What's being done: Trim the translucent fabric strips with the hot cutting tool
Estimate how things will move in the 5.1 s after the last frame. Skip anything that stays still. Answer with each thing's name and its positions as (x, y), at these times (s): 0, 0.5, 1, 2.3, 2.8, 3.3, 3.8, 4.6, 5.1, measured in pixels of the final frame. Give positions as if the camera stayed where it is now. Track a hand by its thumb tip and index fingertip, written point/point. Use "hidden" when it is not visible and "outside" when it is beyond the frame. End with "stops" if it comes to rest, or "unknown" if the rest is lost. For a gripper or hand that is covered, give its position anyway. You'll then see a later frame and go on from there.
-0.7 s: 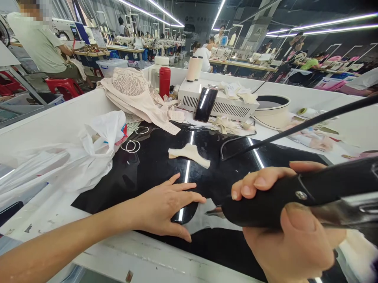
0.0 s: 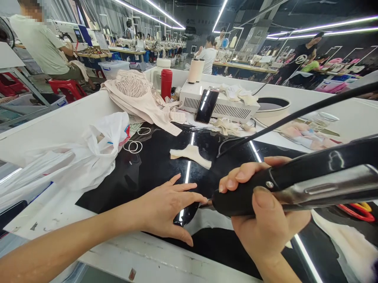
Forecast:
black hot cutting tool: (301, 181) (300, 188) (295, 205) (345, 196) (351, 181) (330, 175) (329, 176) (338, 176) (323, 175)
translucent fabric strip: (205, 219) (200, 217) (196, 215) (198, 208) (199, 202) (199, 201) (198, 201) (197, 202) (197, 204)
left hand: (196, 249)/(209, 203) (195, 247)/(207, 201) (194, 247)/(212, 205) (179, 185)/(183, 190) (192, 196)/(198, 188) (198, 242)/(210, 203) (198, 241)/(212, 203) (193, 236)/(206, 199) (192, 235)/(206, 203)
right hand: (252, 183)/(269, 164) (254, 193)/(264, 170) (248, 209)/(253, 179) (283, 188)/(291, 170) (277, 180)/(295, 162) (262, 177)/(280, 159) (260, 179)/(276, 162) (266, 177)/(281, 160) (255, 176)/(274, 161)

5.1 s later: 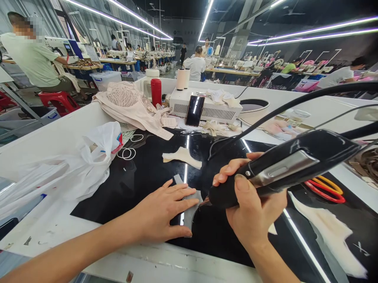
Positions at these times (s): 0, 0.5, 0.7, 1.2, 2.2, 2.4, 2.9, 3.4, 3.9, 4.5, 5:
black hot cutting tool: (283, 167) (284, 174) (279, 174) (283, 183) (286, 198) (293, 188) (292, 166) (294, 174) (309, 190) (308, 187) (301, 196)
translucent fabric strip: (191, 206) (191, 206) (191, 207) (190, 207) (193, 203) (194, 199) (200, 211) (199, 215) (202, 214) (203, 213) (200, 214)
left hand: (189, 238)/(200, 204) (188, 238)/(201, 203) (187, 238)/(202, 203) (186, 242)/(200, 204) (189, 236)/(199, 200) (188, 220)/(193, 203) (195, 231)/(199, 227) (189, 234)/(203, 217) (188, 238)/(204, 217) (189, 238)/(204, 217) (190, 240)/(205, 216)
right hand: (234, 173)/(249, 158) (232, 179)/(247, 162) (231, 178)/(244, 161) (231, 191)/(242, 169) (242, 200)/(248, 179) (249, 184)/(261, 171) (253, 164)/(271, 153) (240, 180)/(252, 163) (252, 198)/(263, 175) (250, 191)/(264, 172) (243, 199)/(256, 179)

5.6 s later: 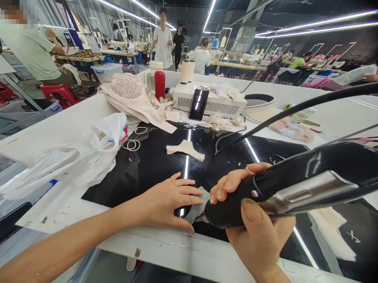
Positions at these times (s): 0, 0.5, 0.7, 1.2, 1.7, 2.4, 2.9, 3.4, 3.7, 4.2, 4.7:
black hot cutting tool: (292, 186) (317, 182) (350, 175) (356, 180) (370, 182) outside (373, 176) (371, 156) stops
translucent fabric strip: (199, 204) (203, 206) (206, 207) (207, 207) (208, 206) (211, 206) (203, 203) (200, 206) (193, 198) (185, 175) (185, 147)
left hand: (193, 232)/(206, 205) (193, 238)/(204, 208) (200, 237)/(209, 207) unknown
right hand: (244, 196)/(251, 170) (256, 187)/(269, 165) (281, 174)/(300, 159) (277, 182)/(291, 164) (286, 177)/(307, 164) (298, 176)/(318, 165) (290, 173)/(311, 159) (235, 206)/(229, 196) (199, 192)/(196, 188) (192, 171)/(190, 176) (189, 143)/(186, 147)

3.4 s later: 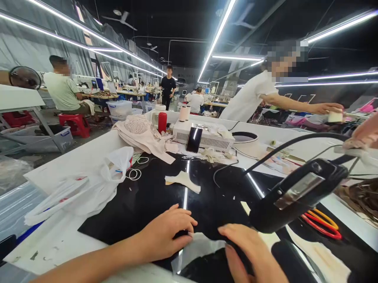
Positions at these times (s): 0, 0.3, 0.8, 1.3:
translucent fabric strip: (198, 246) (190, 234) (183, 208) (184, 178)
left hand: (190, 242)/(193, 242) (189, 231)/(189, 230) (184, 205)/(181, 203) (181, 175)/(179, 175)
right hand: (231, 244)/(223, 232) (196, 227)/(193, 223) (190, 204)/(188, 209) (187, 175)/(185, 178)

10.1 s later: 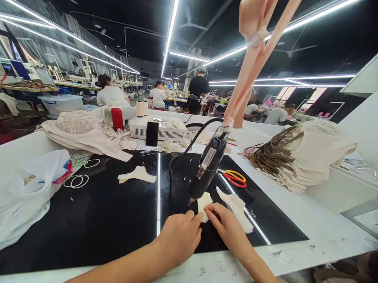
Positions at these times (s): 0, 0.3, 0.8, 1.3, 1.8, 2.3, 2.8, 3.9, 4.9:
translucent fabric strip: (204, 203) (204, 203) (204, 203) (206, 201) (221, 186) (222, 200) outside outside (120, 268)
left hand: (199, 230)/(201, 214) (200, 229)/(201, 215) (198, 228)/(200, 215) (197, 228)/(200, 216) (200, 228)/(201, 218) (198, 229)/(201, 217) (185, 245)/(187, 259) outside/(141, 269) (120, 253)/(119, 248)
right hand: (207, 208)/(204, 215) (207, 208)/(205, 214) (209, 203)/(207, 209) (211, 191)/(209, 197) (219, 162)/(216, 163) (250, 190)/(238, 193) (206, 270)/(192, 282) outside/(161, 282) outside/(148, 281)

